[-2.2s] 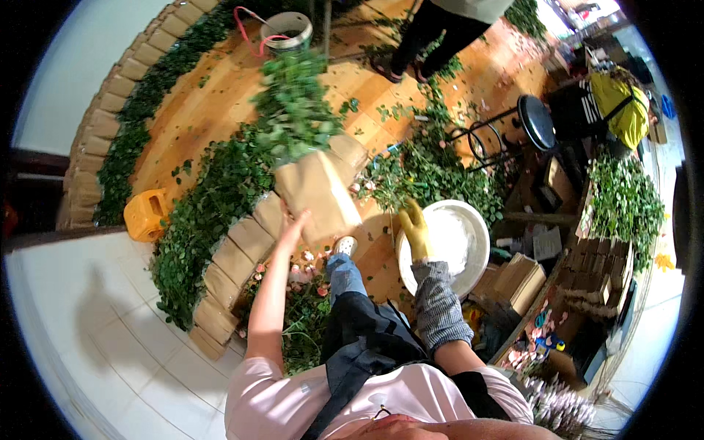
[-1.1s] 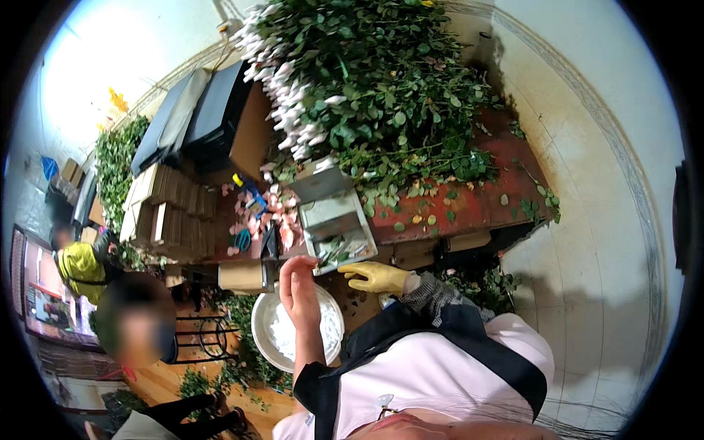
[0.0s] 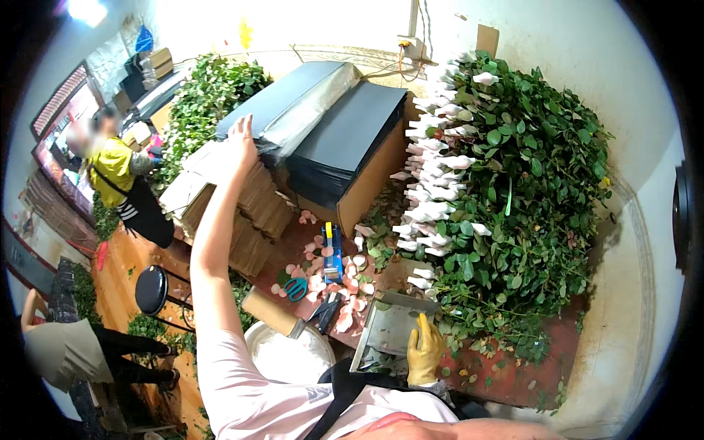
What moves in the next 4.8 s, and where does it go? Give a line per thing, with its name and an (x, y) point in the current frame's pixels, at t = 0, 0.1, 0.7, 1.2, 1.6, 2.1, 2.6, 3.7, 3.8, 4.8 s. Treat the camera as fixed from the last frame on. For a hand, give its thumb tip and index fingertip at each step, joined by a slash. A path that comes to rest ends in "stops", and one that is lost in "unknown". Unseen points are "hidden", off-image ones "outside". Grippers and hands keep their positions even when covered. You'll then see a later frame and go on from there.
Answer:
black corrugated wrapping sheet: (275, 99) (273, 99) (290, 95) (403, 265) (377, 316) (397, 326) (410, 311) (404, 324) (403, 328) (391, 331)
small brown cardboard piece: hidden hidden hidden hidden hidden hidden (218, 218) (218, 218) (218, 218) (379, 324)
left hand: (245, 140)/(249, 119) (245, 140)/(251, 117) (309, 151)/(313, 140) (273, 205)/(320, 200) (378, 281)/(395, 254) (362, 314)/(358, 312) (398, 342)/(409, 321) (335, 305)/(339, 296) (245, 239)/(242, 232) (372, 322)/(369, 323)
right hand: (416, 330)/(422, 316) (418, 331)/(423, 317) (450, 297)/(452, 281) (461, 321)/(451, 304) (477, 322)/(466, 305) (417, 342)/(416, 332) (414, 305)/(413, 287) (409, 348)/(406, 316) (410, 349)/(406, 317) (405, 345)/(398, 319)

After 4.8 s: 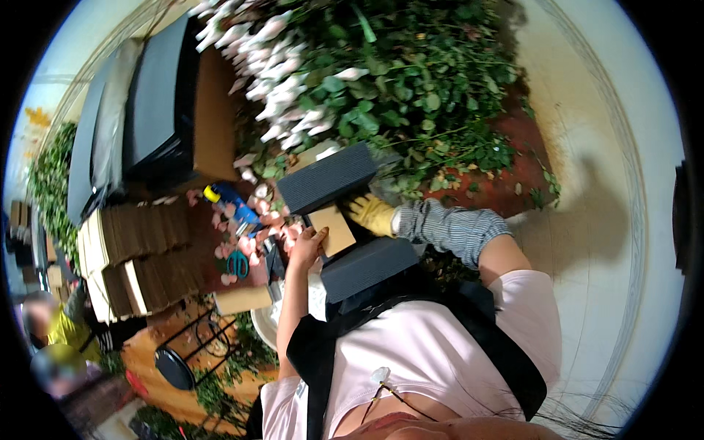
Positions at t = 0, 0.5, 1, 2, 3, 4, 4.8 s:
pink rose with leafy stem: hidden hidden hidden hidden (403, 57) (380, 206) (378, 225)
left hand: (324, 233)/(322, 234) (334, 228)/(328, 231) (340, 241)/(335, 229) (343, 250)/(340, 241) (346, 249)/(345, 240) (344, 241)/(344, 237) (339, 245)/(338, 233)
right hand: (371, 228)/(345, 210) (344, 223)/(333, 213) (373, 261)/(355, 246) (419, 227)/(414, 219) (421, 56)/(415, 52) (425, 198)/(413, 190) (385, 65)/(378, 50)

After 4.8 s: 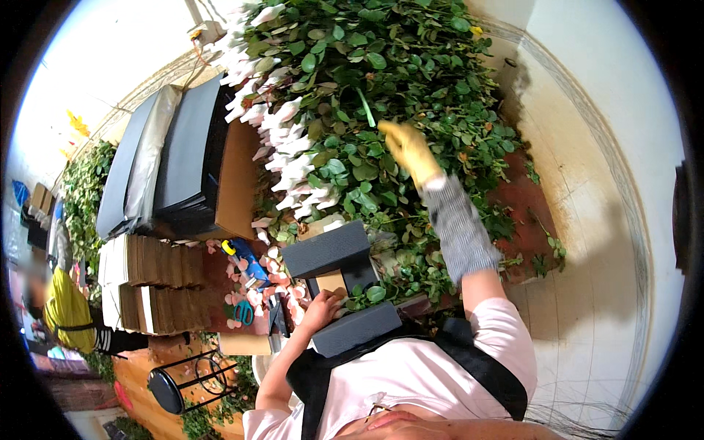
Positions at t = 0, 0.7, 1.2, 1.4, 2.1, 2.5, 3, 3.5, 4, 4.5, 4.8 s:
pink rose with leafy stem: hidden (391, 175) (367, 205) (385, 270) (376, 286) (376, 286) hidden hidden hidden hidden hidden
pink rose with leafy stem: hidden hidden hidden hidden hidden (364, 166) (375, 235) (398, 240) hidden hidden hidden
right hand: (390, 145)/(384, 130) (413, 183)/(409, 167) (417, 206)/(402, 198) (418, 269)/(416, 266) (398, 152)/(390, 130) (387, 164)/(382, 165) (408, 226)/(399, 215) (415, 245)/(420, 239) (422, 228)/(429, 223) (416, 201)/(418, 186) (402, 141)/(400, 127)

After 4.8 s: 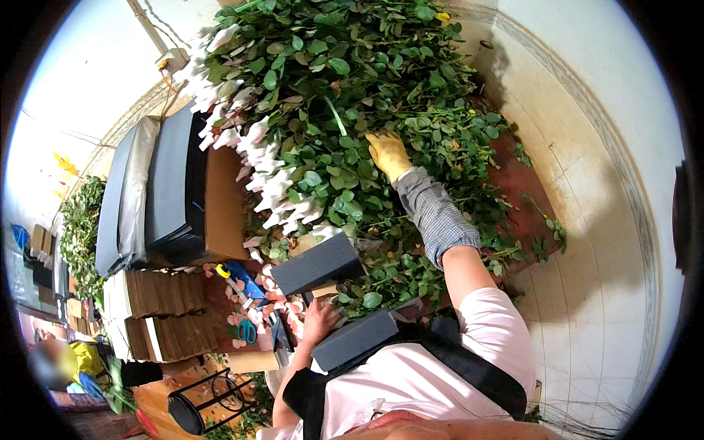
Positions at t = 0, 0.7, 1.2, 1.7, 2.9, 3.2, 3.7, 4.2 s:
pink rose with leafy stem: (352, 154) (346, 162) (358, 171) (333, 154) (357, 217) (351, 195) hidden hidden
right hand: (372, 145)/(368, 131) (381, 149)/(379, 147) (394, 151)/(394, 144) (359, 146)/(354, 139) (391, 199)/(381, 179) (379, 200)/(372, 195) (538, 283)/(547, 275) (419, 239)/(419, 231)

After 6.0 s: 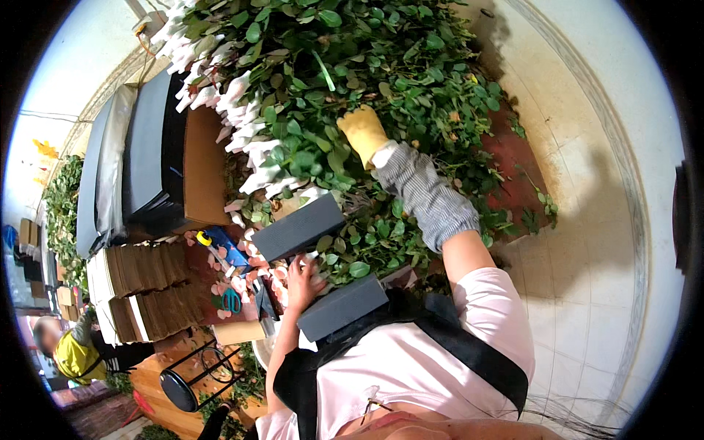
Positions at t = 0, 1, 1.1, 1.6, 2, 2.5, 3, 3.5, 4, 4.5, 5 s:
pink rose with leafy stem: hidden (320, 109) (324, 111) (333, 136) (327, 139) (408, 89) (414, 148) (394, 167) stops
pink rose with leafy stem: hidden hidden hidden hidden hidden hidden (346, 119) (317, 134) (367, 230) (359, 243) (345, 239)
left hand: (323, 282)/(314, 260) (326, 279)/(314, 257) (326, 278)/(315, 256) (327, 276)/(315, 256) (327, 275)/(315, 255) (328, 276)/(315, 256) (327, 276)/(315, 255) (327, 278)/(316, 257) (328, 277)/(316, 257) (323, 280)/(312, 261) (301, 289)/(307, 293)
right hand: (351, 130)/(346, 126) (353, 93)/(346, 87) (361, 98)/(354, 92) (369, 123)/(354, 108) (362, 115)/(354, 100) (454, 80)/(448, 58) (424, 125)/(418, 106) (348, 112)/(336, 100) (410, 218)/(398, 210) (399, 226)/(394, 207) (331, 291)/(324, 283)

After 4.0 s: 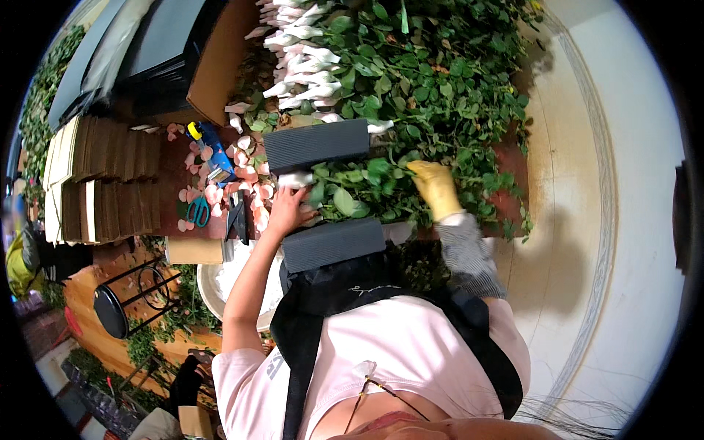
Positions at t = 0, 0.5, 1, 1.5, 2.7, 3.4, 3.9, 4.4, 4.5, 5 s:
pink rose with leafy stem: (368, 176) (352, 188) (347, 176) stops
white foam bud sleeves: hidden hidden (298, 197) (254, 216) (289, 209) (296, 185) (288, 213) (239, 282) (239, 282) hidden
left hand: (312, 212)/(307, 187) (305, 213)/(299, 190) (281, 216)/(283, 223) (259, 219)/(261, 221) (300, 203)/(289, 204) (298, 187)/(289, 184) (293, 192)/(289, 190) (229, 278)/(208, 275) (230, 271)/(213, 268) (314, 222)/(306, 215)
right hand: (417, 178)/(409, 166) (395, 184)/(398, 165) (326, 222)/(317, 213) (337, 221)/(337, 216) (328, 201)/(331, 195) (335, 187)/(336, 184) (332, 185)/(333, 178) (336, 188)/(332, 177) (334, 190)/(330, 179) (328, 216)/(328, 206)

